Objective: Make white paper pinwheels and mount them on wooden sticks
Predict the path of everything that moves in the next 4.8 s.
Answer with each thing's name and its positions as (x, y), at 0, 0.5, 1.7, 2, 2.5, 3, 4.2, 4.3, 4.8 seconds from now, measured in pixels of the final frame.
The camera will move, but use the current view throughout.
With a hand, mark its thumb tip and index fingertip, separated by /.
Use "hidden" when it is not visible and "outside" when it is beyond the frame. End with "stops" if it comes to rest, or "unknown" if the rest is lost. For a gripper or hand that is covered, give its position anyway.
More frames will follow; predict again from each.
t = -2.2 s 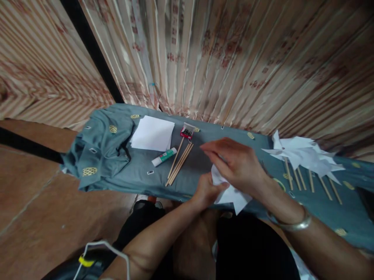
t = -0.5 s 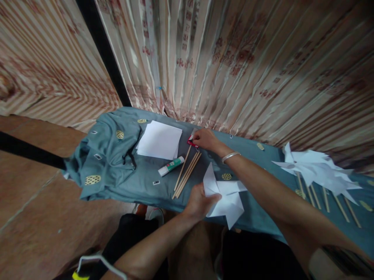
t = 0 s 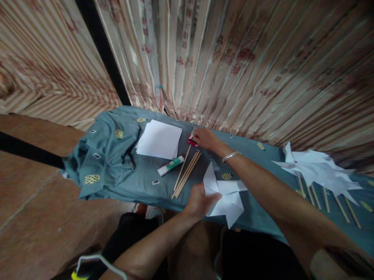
white paper pinwheel: (223, 195) (212, 179) (222, 164) (221, 163) (222, 164) (223, 165) (225, 167) (227, 168) (242, 178)
small metal thumbtack: hidden (246, 165) hidden hidden hidden hidden hidden (251, 185) (246, 185)
left hand: (225, 198)/(221, 194) (214, 180)/(209, 175) (226, 165)/(219, 160) (224, 164)/(218, 161) (225, 165)/(219, 161) (226, 167)/(220, 164) (227, 168)/(222, 165) (229, 169)/(224, 166) (243, 181)/(239, 177)
right hand: (194, 138)/(194, 141) (245, 165)/(242, 167) (242, 184)/(240, 184) (252, 180)/(247, 179) (243, 185)/(236, 185) (241, 188)/(238, 188) (248, 189)/(242, 190) (253, 187)/(249, 187) (250, 187)/(247, 188)

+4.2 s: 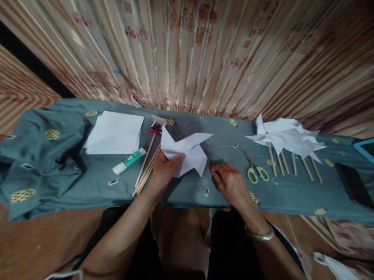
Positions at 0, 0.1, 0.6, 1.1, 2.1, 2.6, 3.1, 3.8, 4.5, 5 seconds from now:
white paper pinwheel: (185, 153) (187, 154) (202, 163) (200, 163) (198, 164) (199, 164) (199, 165) (201, 166) (201, 171) (200, 172)
small metal thumbtack: hidden (217, 167) (206, 169) (203, 167) (203, 169) (202, 170) (202, 170) (203, 170) hidden hidden
left hand: (186, 155)/(183, 152) (188, 155)/(184, 152) (203, 165)/(201, 161) (204, 167)/(199, 168) (203, 169)/(200, 167) (202, 170)/(198, 157) (202, 171)/(200, 162) (205, 172)/(197, 158) (203, 174)/(200, 169) (204, 175)/(198, 168)
right hand: (215, 171)/(211, 173) (218, 168)/(215, 169) (209, 170)/(207, 172) (205, 169)/(204, 170) (205, 172)/(205, 171) (203, 172)/(204, 172) (203, 173)/(204, 172) (204, 172)/(222, 148) (205, 174)/(212, 152) (205, 174)/(211, 153)

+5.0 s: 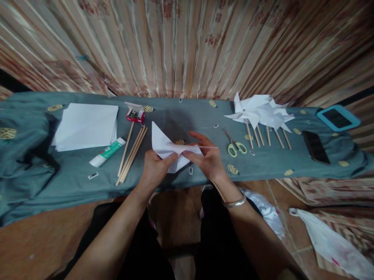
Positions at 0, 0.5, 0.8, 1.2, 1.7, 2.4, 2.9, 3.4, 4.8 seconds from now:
right hand: (183, 153)/(188, 134) (183, 154)/(188, 135) (182, 155)/(187, 136) (183, 155)/(185, 137) (182, 155)/(185, 138) (180, 154)/(184, 142) (181, 154)/(182, 144) (182, 154)/(184, 146) (182, 157)/(185, 142)

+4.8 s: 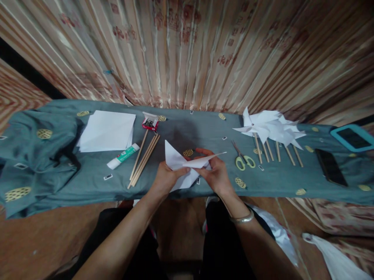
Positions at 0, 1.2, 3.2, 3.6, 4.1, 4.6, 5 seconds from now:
white paper pinwheel: (189, 166) (196, 169) (181, 164) (173, 168) (179, 175) (192, 174) (192, 187)
small metal thumbtack: hidden (197, 170) (181, 164) (173, 168) hidden hidden hidden
left hand: (193, 169)/(189, 161) (199, 173)/(193, 166) (176, 167)/(174, 164) (172, 170)/(169, 166) (181, 178)/(180, 171) (149, 156)/(153, 152) (150, 154)/(151, 155)
right hand: (193, 166)/(196, 151) (198, 171)/(201, 157) (200, 156)/(198, 155) (175, 172)/(179, 166) (180, 176)/(184, 174) (201, 177)/(199, 174) (201, 189)/(199, 186)

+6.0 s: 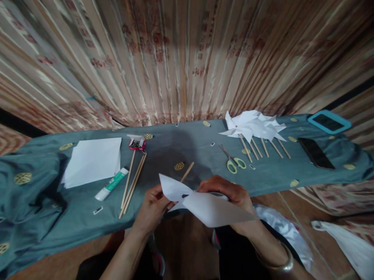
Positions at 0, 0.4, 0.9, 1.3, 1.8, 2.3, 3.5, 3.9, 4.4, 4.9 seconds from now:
white paper pinwheel: (192, 200) (193, 195) (193, 195) (193, 202) (193, 196) (196, 194) (197, 194) (201, 187) (197, 186) (193, 189)
wooden stick: (179, 183) (190, 188) (197, 184) (188, 191) (197, 186) (202, 184) (204, 186) (195, 205) (182, 230) (182, 240)
left hand: (180, 194)/(179, 194) (184, 199)/(179, 210) (188, 203)/(188, 200) (186, 202)/(183, 193) (193, 203)/(191, 199) (188, 201)/(187, 212) (194, 203)/(186, 214) (194, 202)/(187, 220) (193, 209)/(190, 221) (195, 217)/(194, 219)
right hand: (205, 205)/(200, 198) (211, 198)/(204, 191) (208, 199)/(206, 189) (208, 206)/(202, 200) (209, 199)/(206, 194) (210, 199)/(209, 190) (210, 199)/(209, 191) (212, 190)/(210, 184) (198, 185)/(200, 184) (195, 190)/(195, 188)

